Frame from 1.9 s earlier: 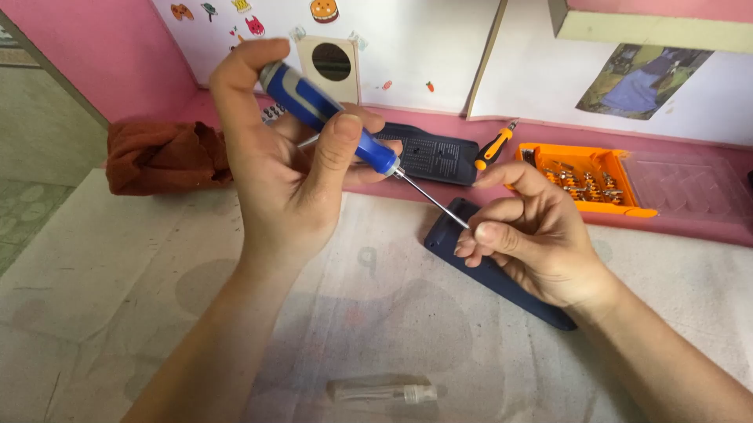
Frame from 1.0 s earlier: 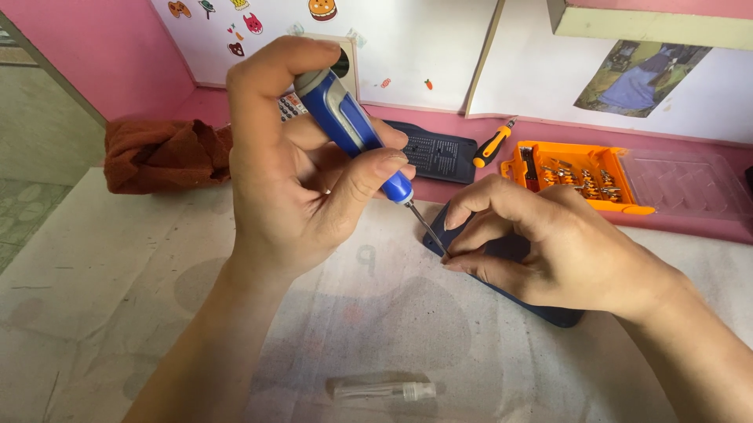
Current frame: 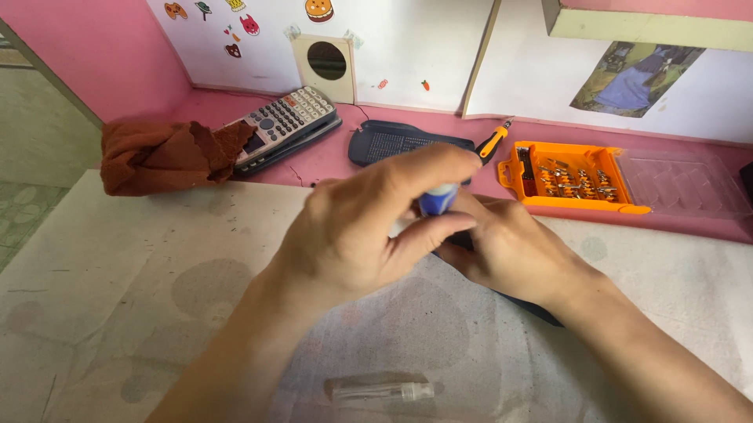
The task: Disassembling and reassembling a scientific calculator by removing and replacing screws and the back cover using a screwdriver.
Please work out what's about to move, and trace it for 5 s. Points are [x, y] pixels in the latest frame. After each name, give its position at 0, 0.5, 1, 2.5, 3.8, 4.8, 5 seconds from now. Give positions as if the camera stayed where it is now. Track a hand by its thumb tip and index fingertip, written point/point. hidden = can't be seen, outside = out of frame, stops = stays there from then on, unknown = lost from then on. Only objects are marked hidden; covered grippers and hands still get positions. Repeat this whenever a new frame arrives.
blue and grey screwdriver: [435, 201] [431, 189] [435, 181] [429, 176] [430, 175] [435, 174] [434, 180]
left hand: [471, 221]/[459, 163] [462, 210]/[447, 153] [470, 200]/[454, 146] [415, 117]/[449, 88] [430, 125]/[450, 102] [434, 128]/[454, 115] [460, 143]/[458, 116]
right hand: [441, 246]/[438, 214] [435, 246]/[448, 212] [429, 248]/[442, 212] [424, 276]/[428, 240] stops

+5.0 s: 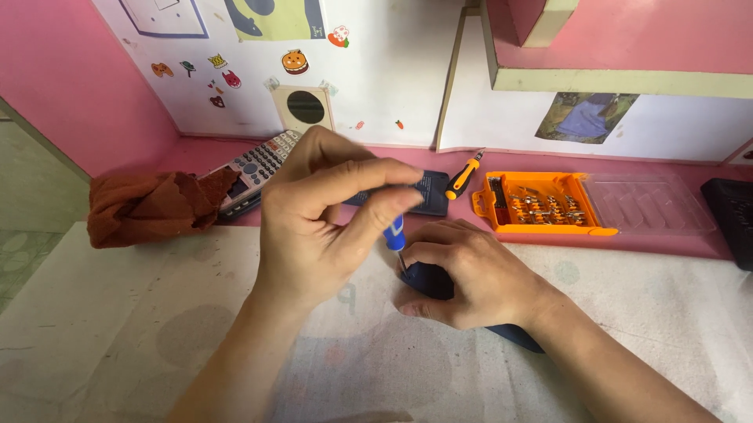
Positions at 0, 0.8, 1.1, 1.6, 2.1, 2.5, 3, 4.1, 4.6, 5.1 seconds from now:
blue and grey screwdriver: [394, 231] [400, 228] [404, 230] [399, 223] [403, 224] [405, 224] [395, 221] [406, 205] [408, 208] [399, 212]
left hand: [416, 196]/[411, 173] [394, 185]/[415, 164] [418, 195]/[430, 153] [403, 197]/[421, 155] [408, 203]/[427, 159] [405, 192]/[424, 152] [393, 196]/[413, 165] [421, 204]/[435, 180] [424, 220]/[437, 174] [403, 227]/[421, 169]

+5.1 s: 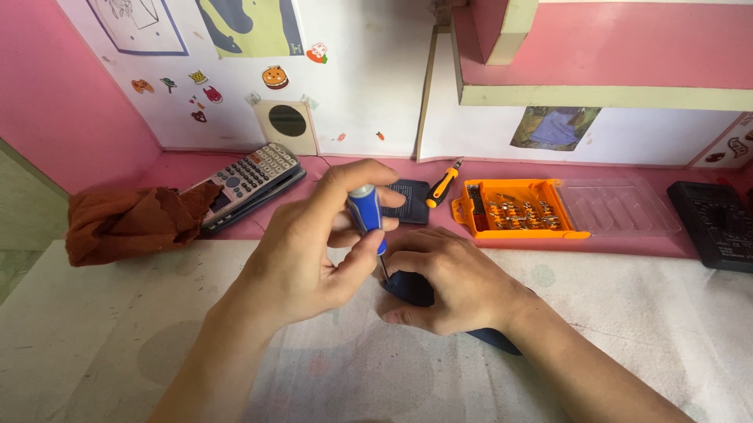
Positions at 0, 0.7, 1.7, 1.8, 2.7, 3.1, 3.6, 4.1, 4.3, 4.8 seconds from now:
blue and grey screwdriver: [371, 223] [256, 198] [268, 209] [270, 209] [318, 237] [325, 261] [379, 240] [382, 315] [378, 326] [363, 322]
dark blue scientific calculator: [449, 305] [456, 307] [459, 296] [459, 296] [459, 296] [459, 296] [459, 296] [468, 290] [452, 319] [458, 323]
left hand: [376, 237]/[390, 182] [261, 177]/[190, 102] [292, 194]/[280, 142] [293, 197]/[281, 145] [335, 203]/[335, 162] [309, 194]/[315, 179] [357, 214]/[327, 192] [400, 276]/[416, 247] [399, 310]/[412, 298] [394, 275]/[405, 265]
right hand: [388, 320]/[383, 284] [395, 274]/[382, 263] [400, 206]/[377, 187] [408, 202]/[387, 186] [582, 309]/[564, 258] [610, 333]/[559, 263] [606, 255]/[596, 193] [557, 258]/[557, 208] [539, 285]/[522, 232] [503, 374]/[477, 280]

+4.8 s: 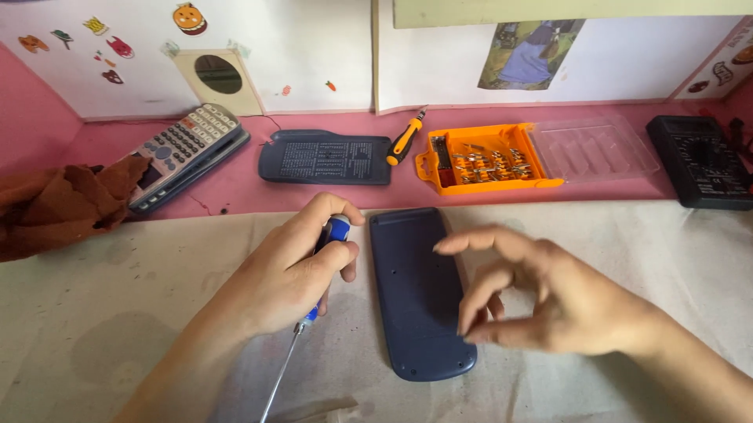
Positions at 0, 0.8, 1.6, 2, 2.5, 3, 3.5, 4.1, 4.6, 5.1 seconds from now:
blue and grey screwdriver: [313, 303] [315, 304] [306, 303] [307, 303] [306, 304] [306, 302] [301, 301] [299, 296] [284, 296] [272, 276]
dark blue scientific calculator: [420, 293] [420, 293] [420, 293] [420, 293] [420, 293] [420, 293] [416, 295] [393, 286] [390, 287] [388, 277]
left hand: [344, 248]/[359, 235] [349, 245]/[361, 229] [342, 239]/[355, 223] [343, 243]/[356, 224] [344, 241]/[356, 225] [344, 239]/[354, 221] [339, 237]/[349, 221] [330, 214]/[334, 208] [297, 199]/[306, 182] [235, 183]/[234, 166]
right hand: [468, 345]/[438, 247] [457, 373]/[418, 347] [452, 384]/[422, 354] [449, 386]/[418, 345] [457, 378]/[428, 379] [451, 388]/[438, 362] [462, 384]/[456, 366] [431, 369]/[410, 366] [428, 373]/[409, 373] [410, 370]/[396, 356]

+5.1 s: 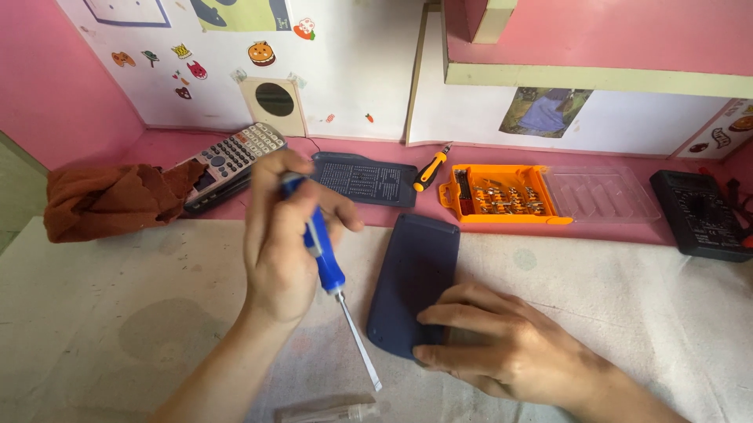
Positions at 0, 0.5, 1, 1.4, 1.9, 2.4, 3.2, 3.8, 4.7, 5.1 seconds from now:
blue and grey screwdriver: [328, 268] [349, 260] [360, 267] [371, 270] [425, 266] [429, 261] [430, 291] [412, 295] [419, 282] [428, 292]
dark blue scientific calculator: [414, 286] [412, 266] [417, 266] [419, 264] [400, 279] [414, 277] [402, 277] [406, 274] [398, 279] [408, 276]
left hand: [309, 190]/[309, 176] [349, 222]/[321, 199] [378, 239]/[348, 213] [390, 244]/[360, 218] [440, 267]/[461, 240] [439, 261]/[472, 236] [468, 324]/[479, 256] [443, 334]/[461, 274] [433, 279]/[468, 251] [428, 284]/[467, 267]
right hand: [433, 364]/[421, 352] [431, 368]/[410, 338] [431, 357]/[409, 341] [431, 356]/[411, 340] [418, 343]/[430, 329] [423, 324]/[406, 304] [415, 316]/[424, 296] [389, 336]/[412, 306] [410, 319]/[424, 310] [414, 330]/[415, 303]

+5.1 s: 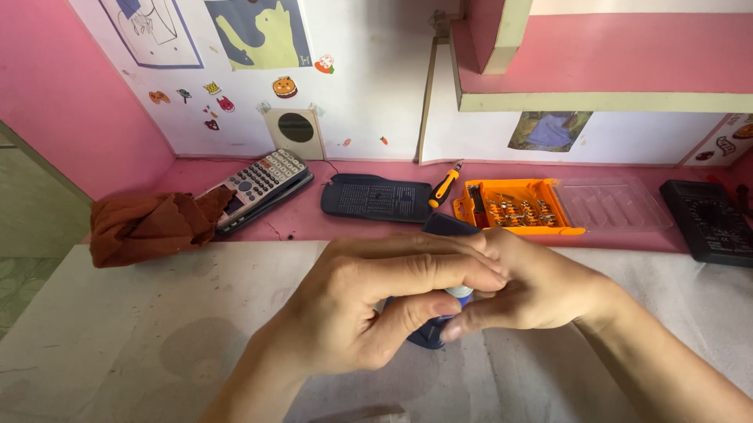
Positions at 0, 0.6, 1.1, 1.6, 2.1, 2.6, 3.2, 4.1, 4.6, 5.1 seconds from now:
blue and grey screwdriver: [455, 300] [445, 301] [461, 294] [445, 284] [427, 283] [417, 286] [402, 271] [344, 268] [366, 272] [404, 265]
dark blue scientific calculator: [431, 288] [427, 288] [441, 293] [457, 288] [463, 294] [462, 293] [459, 294] [464, 347] [464, 349] [459, 305]
left hand: [455, 293]/[490, 276] [448, 289]/[486, 274] [472, 289]/[498, 272] [470, 283]/[478, 256] [449, 268]/[457, 244] [434, 288]/[443, 264] [407, 271]/[432, 225] [319, 232]/[296, 135] [345, 248]/[338, 164] [445, 267]/[429, 231]
right hand: [440, 338]/[440, 312] [435, 336]/[421, 318] [445, 338]/[444, 319] [430, 355]/[478, 301] [442, 357]/[420, 303] [438, 362]/[406, 305] [441, 364]/[394, 284] outside/[395, 339] outside/[393, 349] [432, 341]/[388, 256]

